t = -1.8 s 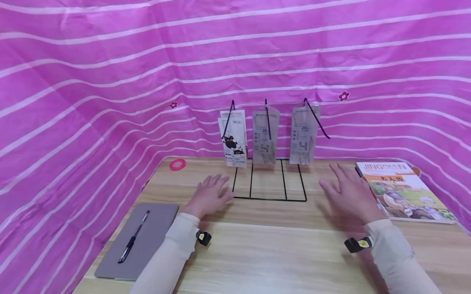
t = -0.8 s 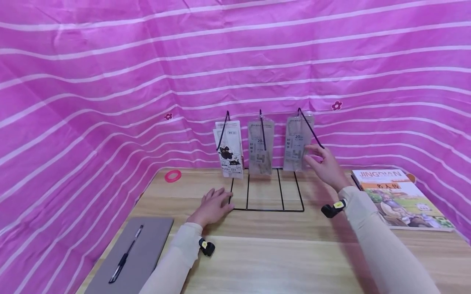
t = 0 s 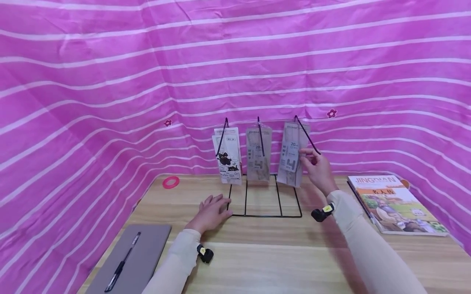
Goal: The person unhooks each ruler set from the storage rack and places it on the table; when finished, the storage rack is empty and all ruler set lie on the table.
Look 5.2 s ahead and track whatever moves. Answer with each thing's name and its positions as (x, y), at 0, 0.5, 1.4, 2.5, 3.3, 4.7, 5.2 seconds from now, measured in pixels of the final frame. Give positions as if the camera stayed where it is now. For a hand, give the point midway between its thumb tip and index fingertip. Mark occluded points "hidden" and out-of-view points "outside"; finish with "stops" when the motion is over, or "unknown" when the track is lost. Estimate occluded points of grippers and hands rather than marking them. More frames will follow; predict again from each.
clear pink ruler set packet: (293, 154) (307, 171) (337, 212) (339, 196) (334, 194) stops
clear pink ruler set packet: (302, 136) (302, 136) (302, 136) (302, 136) (302, 136) (292, 149) (297, 162)
right hand: (299, 155) (317, 165) (352, 203) (342, 193) (343, 187) (298, 157) (305, 159)

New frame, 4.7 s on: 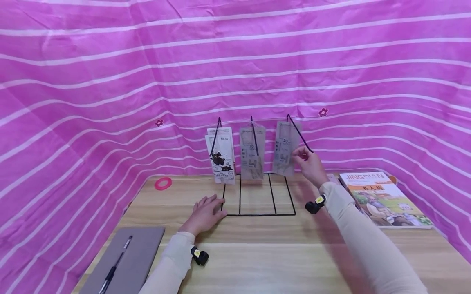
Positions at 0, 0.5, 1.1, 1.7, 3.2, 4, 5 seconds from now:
clear pink ruler set packet: (286, 149) (292, 161) (313, 198) (325, 209) (304, 197) (296, 189) (296, 189)
clear pink ruler set packet: (252, 155) (252, 155) (252, 155) (252, 155) (252, 155) (252, 155) (257, 170)
right hand: (291, 155) (298, 158) (325, 196) (323, 197) (312, 191) (261, 169) (264, 170)

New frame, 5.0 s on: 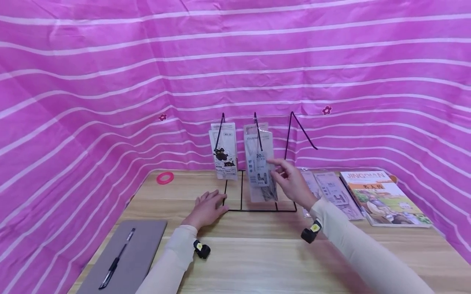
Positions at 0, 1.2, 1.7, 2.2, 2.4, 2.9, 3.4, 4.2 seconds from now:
clear pink ruler set packet: (261, 167) (328, 243) (344, 260) stops
clear pink ruler set packet: (252, 135) (252, 135) (252, 135) (252, 135) (252, 135) (252, 135) (254, 146) (261, 165)
right hand: (267, 167) (330, 231) (344, 248) (343, 252) (336, 239) (288, 188) (256, 159) (267, 163)

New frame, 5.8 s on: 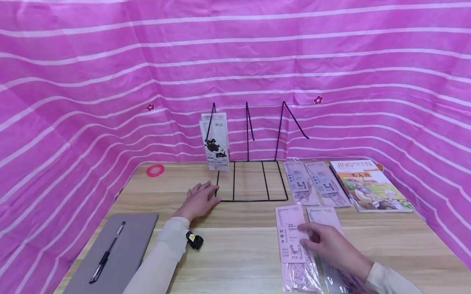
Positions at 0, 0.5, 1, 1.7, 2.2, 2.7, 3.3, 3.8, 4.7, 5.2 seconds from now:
white ruler set with black cats: (215, 145) (215, 145) (215, 145) (215, 145) (215, 145) (218, 150) (217, 175) (225, 217) (256, 246) (255, 247)
left hand: (216, 193) (216, 193) (216, 193) (213, 184) (210, 158) (213, 158) (209, 177) (219, 213) (251, 240) (242, 225)
right hand: (297, 238) (296, 217) (281, 193) stops

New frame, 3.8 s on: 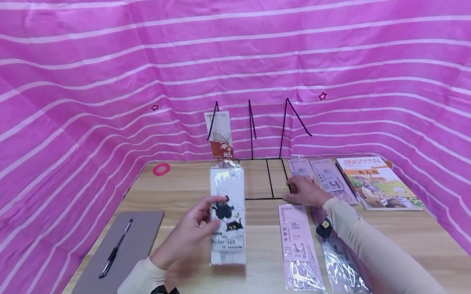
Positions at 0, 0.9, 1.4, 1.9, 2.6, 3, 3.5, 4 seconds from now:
white ruler set with black cats: (227, 215) (260, 244) stops
red and white ruler set: (219, 136) (219, 136) (219, 136) (219, 136) (219, 136) (222, 145) (207, 173) hidden
left hand: (221, 212) (255, 238) (246, 223) (219, 174) (217, 145) (220, 150) (217, 178) (218, 212)

